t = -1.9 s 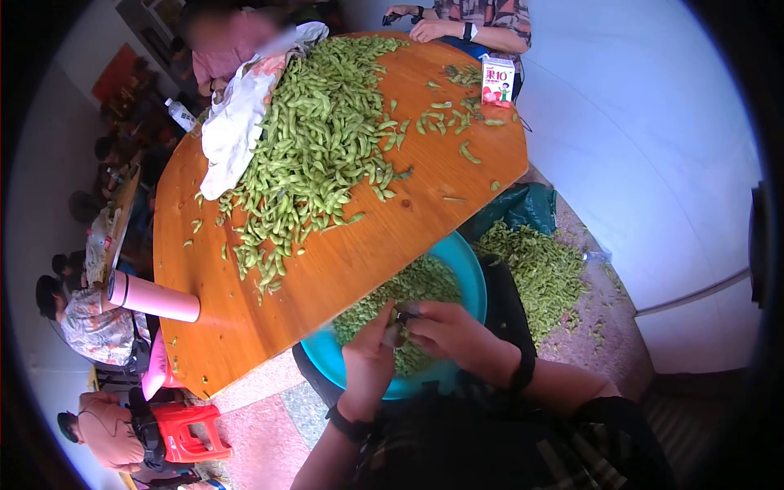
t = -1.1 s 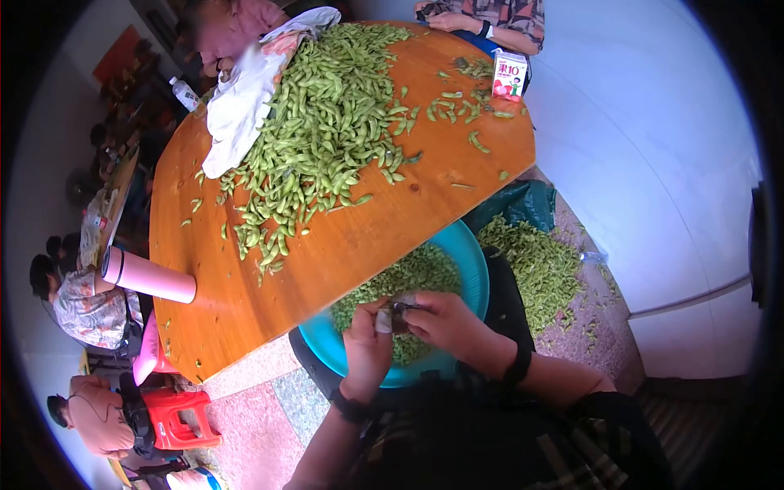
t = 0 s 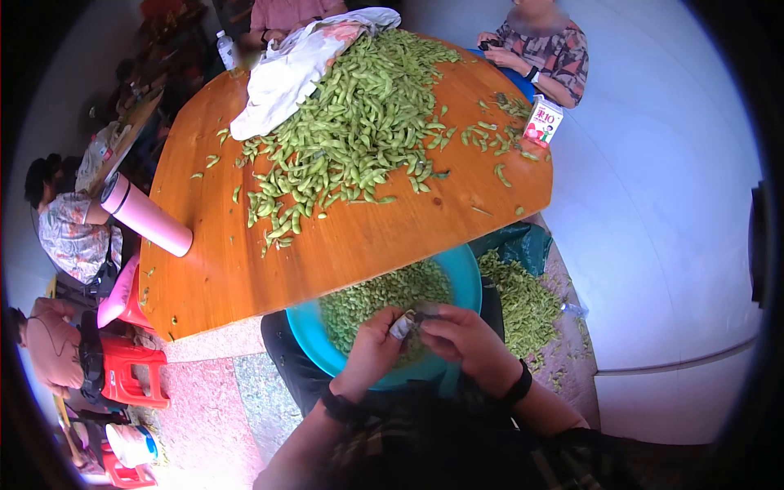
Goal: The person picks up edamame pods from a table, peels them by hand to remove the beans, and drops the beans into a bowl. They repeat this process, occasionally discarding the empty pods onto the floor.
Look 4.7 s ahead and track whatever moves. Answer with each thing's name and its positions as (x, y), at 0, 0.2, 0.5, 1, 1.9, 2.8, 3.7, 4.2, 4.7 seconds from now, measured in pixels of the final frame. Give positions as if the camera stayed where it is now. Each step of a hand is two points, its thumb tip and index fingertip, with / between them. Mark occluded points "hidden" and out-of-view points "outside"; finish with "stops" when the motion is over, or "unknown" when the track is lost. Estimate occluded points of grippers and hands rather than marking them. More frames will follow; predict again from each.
small metal shelling tool with teal handle: (428, 317) (438, 321) (469, 310) (445, 317) (430, 322) (428, 335) (396, 326) (396, 328) (434, 311)
green edamame pods: (410, 318) (415, 315) (390, 312) (422, 320) (409, 333) (409, 343) (380, 327) (389, 332) (393, 326)
left hand: (407, 320)/(407, 325) (402, 320)/(409, 323) (382, 316)/(391, 314) (416, 334)/(414, 326) (401, 336)/(400, 327) (408, 348)/(409, 342) (358, 315)/(403, 308) (386, 329)/(392, 329) (393, 323)/(399, 318)
right hand: (428, 323)/(426, 331) (440, 321)/(438, 326) (466, 304)/(458, 304) (432, 326)/(435, 323) (416, 324)/(431, 328) (419, 345)/(420, 351) (393, 334)/(395, 322) (393, 336)/(404, 329) (424, 317)/(437, 317)

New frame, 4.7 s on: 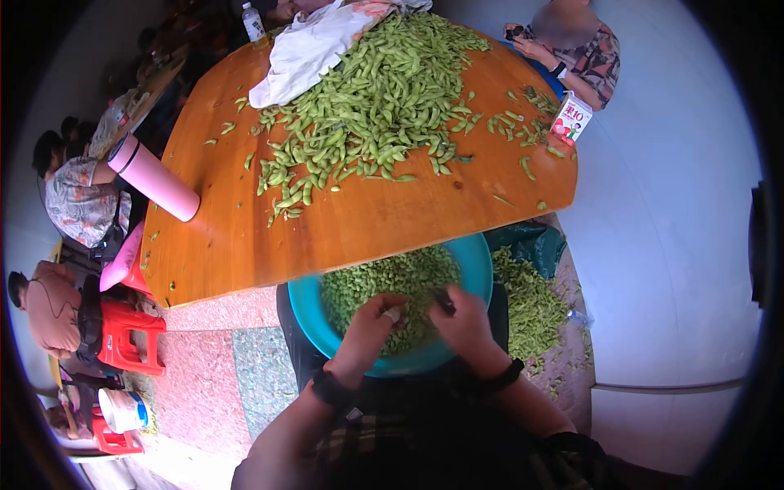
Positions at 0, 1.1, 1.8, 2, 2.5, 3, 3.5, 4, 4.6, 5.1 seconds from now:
small metal shelling tool with teal handle: (443, 300) (541, 299) (451, 285) (443, 294) (438, 303) (451, 290) (440, 299) (450, 299) (531, 295) (528, 301)
green edamame pods: hidden (332, 161) (430, 277) (426, 287) (418, 299) (392, 293) (422, 300) (422, 307) hidden hidden
left hand: (399, 308)/(406, 305) (352, 176)/(346, 172) (410, 285)/(431, 263) (413, 296)/(432, 273) (415, 309)/(426, 287) (381, 284)/(393, 283) (411, 300)/(418, 295) (421, 313)/(420, 310) (402, 282)/(409, 266) (327, 190)/(329, 183)
right hand: (433, 305)/(446, 307) (539, 308)/(540, 295) (446, 298)/(446, 307) (441, 309)/(442, 315) (427, 317)/(422, 311) (448, 302)/(441, 288) (426, 308)/(427, 306) (434, 297)/(437, 300) (521, 296)/(523, 282) (529, 302)/(529, 295)

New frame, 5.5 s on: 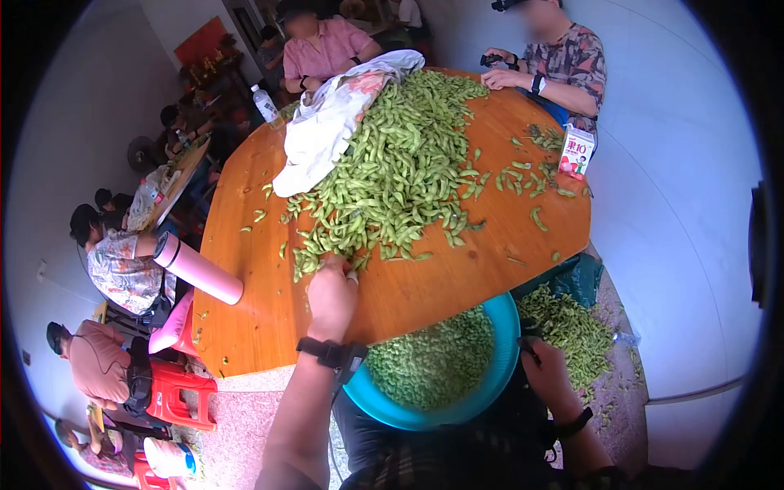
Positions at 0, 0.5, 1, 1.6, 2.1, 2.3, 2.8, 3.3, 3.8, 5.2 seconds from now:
small metal shelling tool with teal handle: (529, 350) (454, 344) (463, 362) (468, 359) (463, 362) (461, 365) (456, 371) (470, 361) (568, 335) (486, 351)
green edamame pods: (336, 261) (431, 334) (447, 351) (454, 356) (449, 356) (447, 359) (437, 364) (450, 358) hidden hidden
left hand: (352, 273)/(343, 271) (419, 351)/(429, 328) (444, 370)/(448, 345) (448, 366)/(454, 349) (446, 361)/(448, 351) (444, 361)/(447, 353) (430, 363)/(441, 361) (441, 367)/(453, 365) (338, 297)/(341, 282) (452, 358)/(463, 331)
right hand: (526, 354)/(526, 345) (458, 356)/(449, 355) (460, 374)/(456, 375) (468, 366)/(461, 366) (457, 369)/(456, 373) (456, 369)/(453, 367) (451, 376)/(449, 372) (464, 367)/(458, 361) (566, 342)/(562, 340) (482, 358)/(476, 354)

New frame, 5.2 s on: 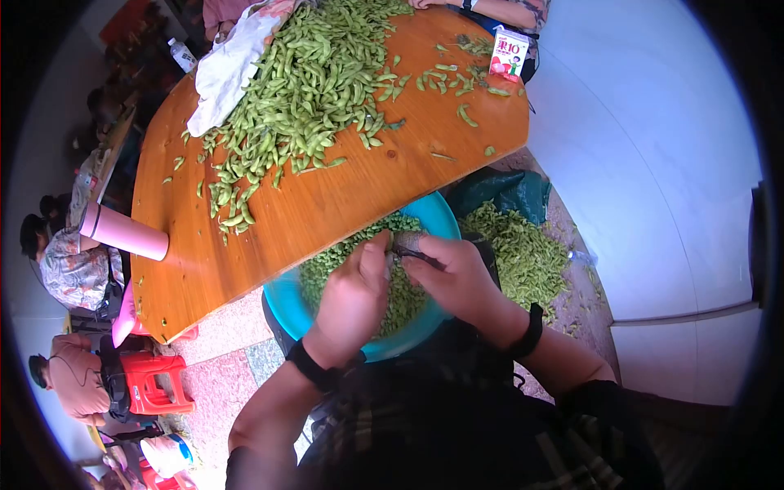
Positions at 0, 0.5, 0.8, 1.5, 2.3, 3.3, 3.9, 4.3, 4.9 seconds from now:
small metal shelling tool with teal handle: (413, 254) (403, 257) (404, 298) (486, 272) (381, 263) (399, 265) (385, 272) (390, 282) (399, 279)
green edamame pods: (388, 245) (380, 252) (388, 291) hidden hidden hidden hidden hidden hidden
green edamame pods: hidden hidden hidden hidden (362, 255) (377, 268) (366, 265) (375, 274) (377, 279)
left hand: (377, 267)/(382, 232) (374, 258)/(381, 245) (385, 292)/(387, 280) (237, 222)/(242, 208) (360, 275)/(359, 242) (367, 276)/(371, 262) (366, 277)/(366, 253) (373, 292)/(372, 258) (369, 283)/(381, 269)
right hand: (408, 261)/(402, 258) (402, 267)/(398, 273) (405, 305)/(397, 296) (486, 275)/(487, 274) (379, 276)/(382, 283) (398, 274)/(403, 276) (388, 281)/(389, 282) (388, 287)/(389, 286) (391, 288)/(390, 290)

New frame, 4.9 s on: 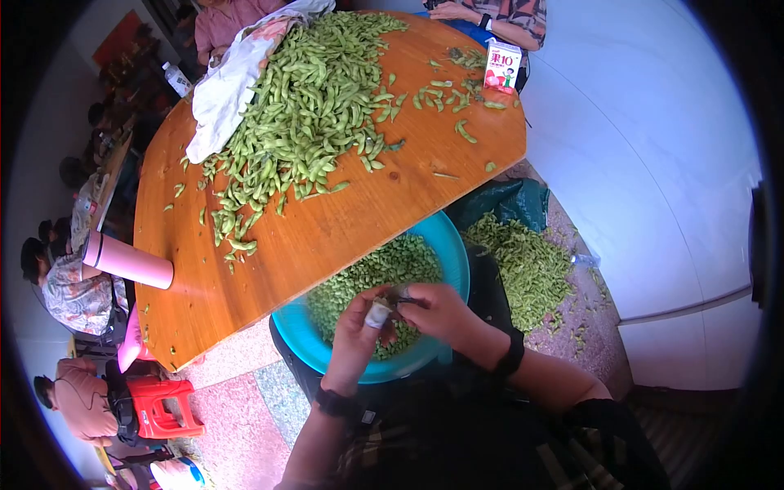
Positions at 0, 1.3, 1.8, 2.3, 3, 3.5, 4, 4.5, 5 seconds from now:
small metal shelling tool with teal handle: (409, 300) (508, 269) (361, 278) (397, 298) (403, 292) (405, 298) (399, 298) (393, 302) (402, 281)
green edamame pods: hidden hidden (339, 273) (381, 295) (383, 293) (385, 296) (377, 295) (374, 296) hidden
left hand: (380, 306)/(391, 292) (230, 252)/(231, 239) (337, 285)/(334, 264) (378, 305)/(376, 282) (384, 305)/(385, 283) (386, 312)/(386, 286) (379, 302)/(383, 288) (373, 304)/(383, 294) (369, 308)/(375, 303)
right hand: (401, 309)/(401, 311) (507, 276)/(503, 265) (366, 290)/(363, 294) (394, 306)/(395, 311) (399, 299)/(401, 308) (401, 306)/(401, 314) (394, 305)/(392, 306) (390, 306)/(382, 294) (413, 291)/(409, 293)

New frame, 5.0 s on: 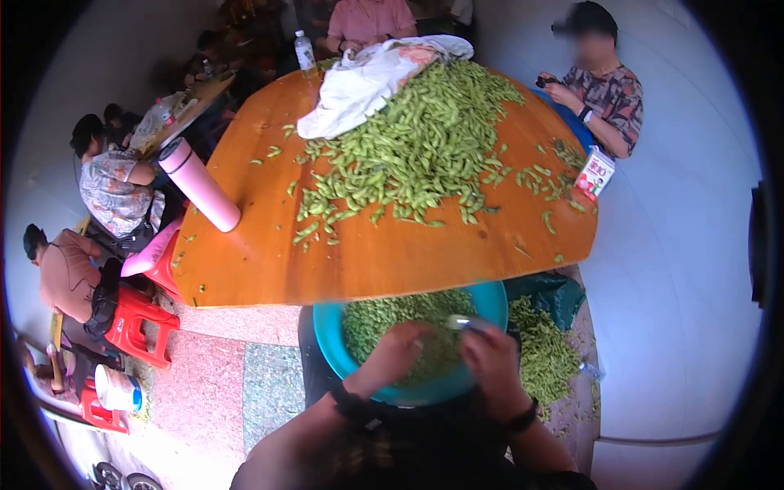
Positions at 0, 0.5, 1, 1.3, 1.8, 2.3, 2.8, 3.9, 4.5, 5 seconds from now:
small metal shelling tool with teal handle: (463, 323) (530, 346) (447, 305) (453, 324) (446, 333) (447, 338) (445, 338) (457, 330) (452, 331) (452, 342)
green edamame pods: hidden (318, 204) (431, 297) (441, 316) (432, 325) (432, 332) (431, 339) (437, 328) (440, 339) (433, 348)
left hand: (419, 336)/(425, 334) (333, 221)/(330, 217) (422, 309)/(431, 293) (429, 324)/(440, 303) (425, 332)/(430, 313) (426, 340)/(432, 322) (420, 337)/(427, 326) (431, 335)/(435, 316) (435, 344)/(447, 324) (429, 349)/(439, 348)
right hand: (469, 335)/(464, 335) (529, 355)/(525, 344) (447, 314)/(441, 322) (448, 333)/(446, 336) (440, 339)/(435, 342) (444, 342)/(441, 346) (442, 346)/(437, 352) (445, 332)/(450, 334) (449, 341)/(444, 349) (439, 348)/(444, 352)

